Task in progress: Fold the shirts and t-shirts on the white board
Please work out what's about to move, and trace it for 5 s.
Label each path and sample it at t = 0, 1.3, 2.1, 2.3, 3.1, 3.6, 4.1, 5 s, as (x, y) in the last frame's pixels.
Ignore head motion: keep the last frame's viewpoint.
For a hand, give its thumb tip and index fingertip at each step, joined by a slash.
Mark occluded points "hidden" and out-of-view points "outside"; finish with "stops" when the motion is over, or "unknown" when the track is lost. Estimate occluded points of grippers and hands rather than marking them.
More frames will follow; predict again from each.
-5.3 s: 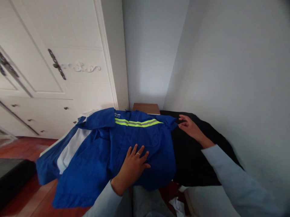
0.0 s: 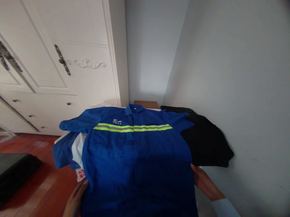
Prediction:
blue work shirt with reflective stripe: (135, 158) (134, 161) (134, 154) (133, 153) (134, 150) stops
right hand: (189, 165)/(182, 166) (149, 135)/(147, 127) (179, 115)/(180, 113) (182, 116)/(184, 115) (188, 111)/(189, 115) (189, 116)/(189, 117) (196, 126)/(195, 125) (186, 135)/(182, 136)

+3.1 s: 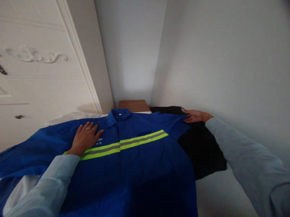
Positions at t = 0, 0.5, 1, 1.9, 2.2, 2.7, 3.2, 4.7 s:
left hand: (102, 131)/(97, 125) (102, 131)/(98, 126) (102, 131)/(97, 126) (102, 131)/(98, 126) (102, 131)/(98, 127) (115, 127)/(112, 121) (116, 127)/(112, 121) unknown
right hand: (181, 111)/(182, 115) (184, 118)/(184, 120) (194, 131)/(192, 128) (186, 145)/(181, 145) (156, 132)/(151, 124) (130, 130)/(128, 122) (137, 121)/(134, 114) (128, 119)/(130, 116)

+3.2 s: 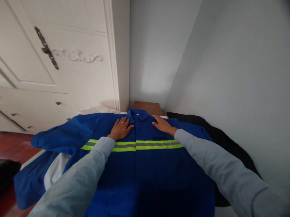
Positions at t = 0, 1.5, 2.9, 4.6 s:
right hand: (152, 123)/(150, 116) (144, 120)/(147, 117) (140, 126)/(141, 118) (204, 132)/(210, 135)

